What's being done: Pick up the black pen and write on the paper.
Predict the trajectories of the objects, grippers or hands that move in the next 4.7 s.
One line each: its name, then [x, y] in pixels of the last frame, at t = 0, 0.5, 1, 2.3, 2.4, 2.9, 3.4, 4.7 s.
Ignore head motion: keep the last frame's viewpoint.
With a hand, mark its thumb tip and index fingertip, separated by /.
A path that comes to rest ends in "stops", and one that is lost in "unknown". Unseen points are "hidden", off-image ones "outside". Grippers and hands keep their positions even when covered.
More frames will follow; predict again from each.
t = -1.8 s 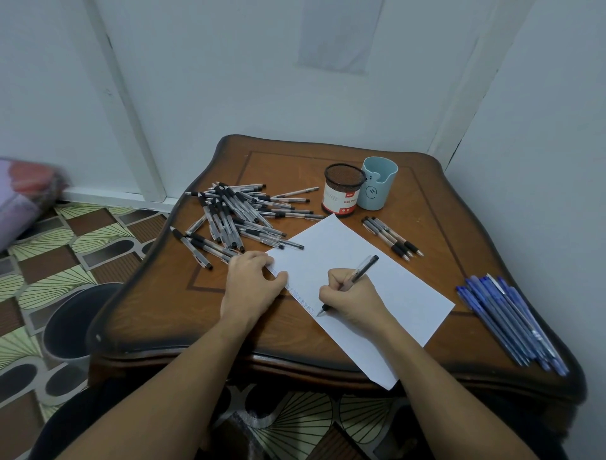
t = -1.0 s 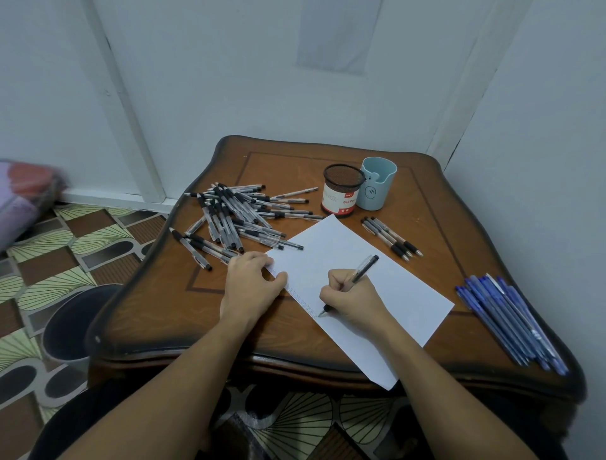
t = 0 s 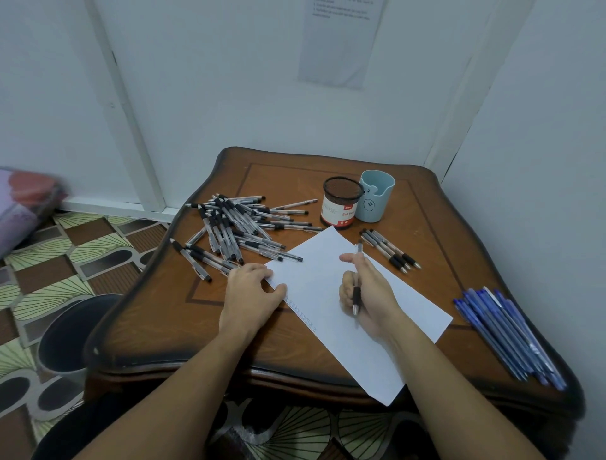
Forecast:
black pen with clear barrel: [358, 283] [398, 232] [400, 247] stops
black pen with clear barrel: [279, 251] [279, 251] [280, 252] [367, 292] [360, 296] [353, 304] stops
right hand: [354, 254]/[335, 258] [400, 240]/[398, 225] [291, 258]/[291, 255] [340, 271]/[342, 290] [335, 278]/[330, 291] [321, 310]/[339, 323] [323, 314]/[344, 321] [326, 310]/[346, 320]

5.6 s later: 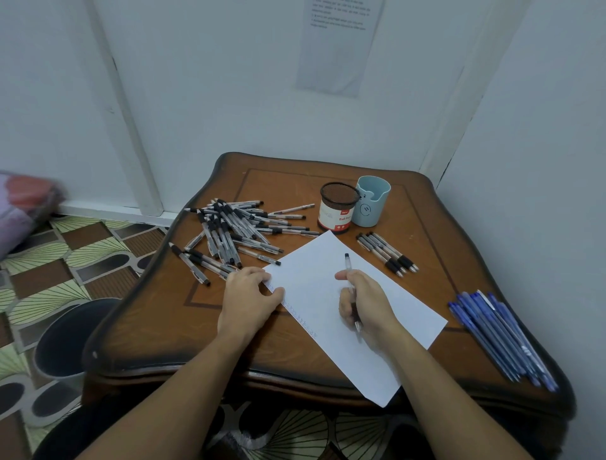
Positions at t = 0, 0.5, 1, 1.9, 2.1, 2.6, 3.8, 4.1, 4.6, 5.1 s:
black pen with clear barrel: [353, 296] [393, 250] stops
black pen with clear barrel: [259, 245] [259, 245] [259, 245] [362, 267] [353, 281] [359, 298] [351, 311] stops
right hand: [350, 275]/[331, 280] [391, 248]/[388, 237] [279, 246]/[282, 245] [354, 226]/[346, 231] [372, 241]/[345, 259] [347, 274]/[331, 284] [322, 316]/[341, 326] [322, 315]/[343, 324] stops

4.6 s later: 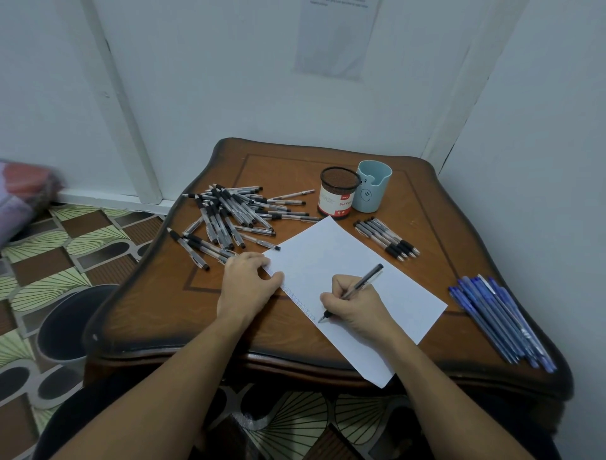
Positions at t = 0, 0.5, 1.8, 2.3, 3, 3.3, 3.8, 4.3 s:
black pen with clear barrel: [352, 292] [353, 291] [362, 259] [377, 232] [390, 237] stops
black pen with clear barrel: [300, 217] [300, 217] [300, 217] [300, 217] [310, 206] [338, 211] [364, 247] [360, 286]
right hand: [324, 297]/[345, 306] [326, 296]/[347, 306] [357, 254]/[348, 251] [368, 221]/[369, 218] [319, 206]/[318, 203] [356, 186]/[351, 182] [366, 210]/[347, 216] [336, 268]/[333, 282]

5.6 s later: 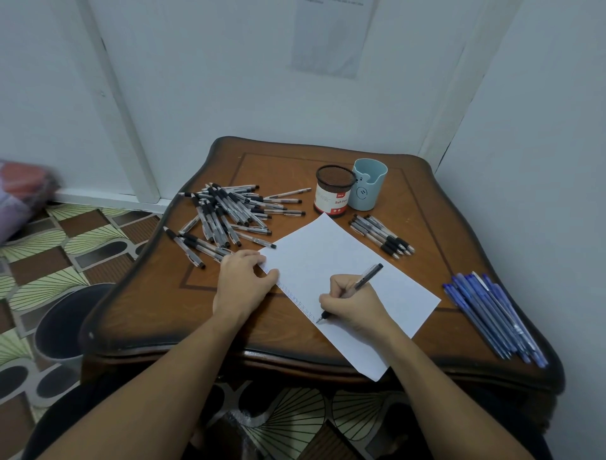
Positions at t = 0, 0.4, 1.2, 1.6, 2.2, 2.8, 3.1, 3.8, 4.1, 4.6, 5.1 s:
white paper sheet: [349, 290] [349, 290] [349, 290] [349, 290] [349, 290] [349, 290] [344, 290] [332, 287] [332, 290] [332, 282] [330, 279]
black pen with clear barrel: [351, 292] [351, 292] [353, 291] [357, 286] [357, 285] [352, 269] [372, 221] [388, 233] stops
black pen with clear barrel: [249, 229] [249, 229] [249, 229] [249, 229] [249, 229] [249, 229] [249, 229] [249, 229] [271, 234] [353, 236] [342, 258]
black pen with clear barrel: [185, 248] [185, 248] [185, 248] [185, 248] [185, 248] [185, 248] [185, 248] [168, 257] [161, 260] stops
left hand: [276, 263]/[264, 252] [275, 264]/[264, 253] [276, 263]/[263, 252] [276, 264]/[263, 252] [275, 263]/[263, 252] [273, 262]/[263, 251] [268, 262]/[258, 252] [258, 259]/[254, 251] [256, 259]/[257, 255] [287, 277]/[266, 247] [286, 277]/[270, 253]
right hand: [322, 302]/[345, 306] [325, 302]/[345, 306] [326, 300]/[347, 304] [327, 292]/[346, 299] [350, 261]/[338, 276] [347, 245]/[335, 248] [372, 229]/[368, 225] [274, 239]/[274, 233] [276, 234]/[275, 236] [359, 198]/[356, 189] [363, 230]/[332, 245]

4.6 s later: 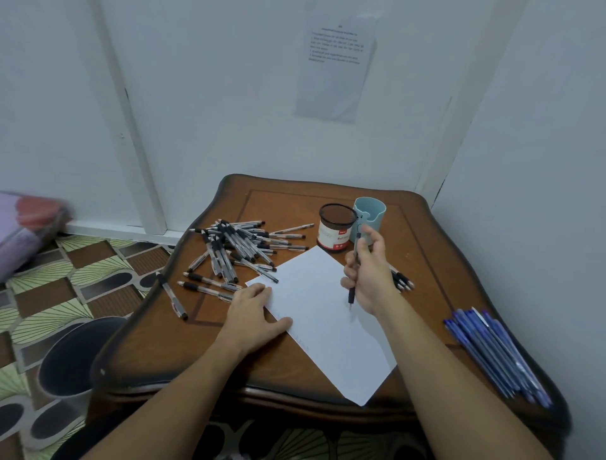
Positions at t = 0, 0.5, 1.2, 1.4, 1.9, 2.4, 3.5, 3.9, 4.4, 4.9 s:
black pen with clear barrel: [355, 272] [345, 295] [344, 318] [344, 319] [345, 318] [341, 321] [341, 320] [341, 320] [341, 319] [349, 310]
left hand: [293, 312]/[272, 283] [292, 313]/[276, 289] [288, 313]/[276, 287] [288, 312]/[276, 288] [288, 314]/[284, 295] stops
right hand: [360, 238]/[358, 229] [365, 268]/[336, 281] [307, 317]/[326, 331] [313, 320]/[328, 331] [316, 321]/[332, 332] [315, 329]/[336, 335] [318, 329]/[338, 334] [318, 328]/[336, 335] [318, 326]/[339, 330] [347, 278]/[328, 291]

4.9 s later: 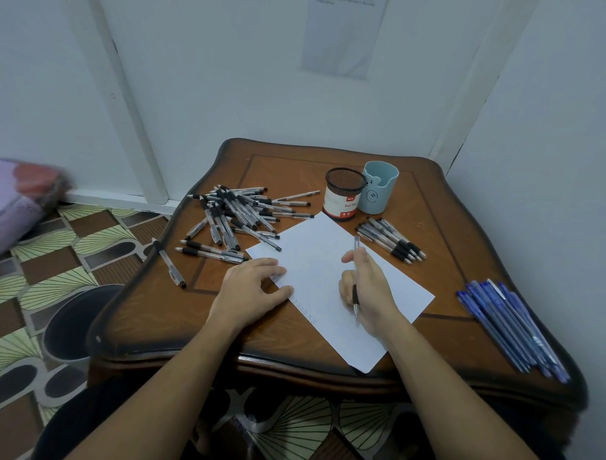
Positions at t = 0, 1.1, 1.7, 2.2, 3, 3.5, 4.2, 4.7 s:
black pen with clear barrel: [356, 280] [391, 239] stops
black pen with clear barrel: [261, 237] [261, 237] [341, 219] [365, 263] [356, 293] stops
right hand: [355, 247]/[334, 260] [288, 240]/[284, 241] [352, 193]/[348, 187] [381, 226]/[343, 238] [311, 285]/[323, 302] [319, 303]/[342, 311] [324, 301]/[345, 310] [324, 302]/[345, 310]

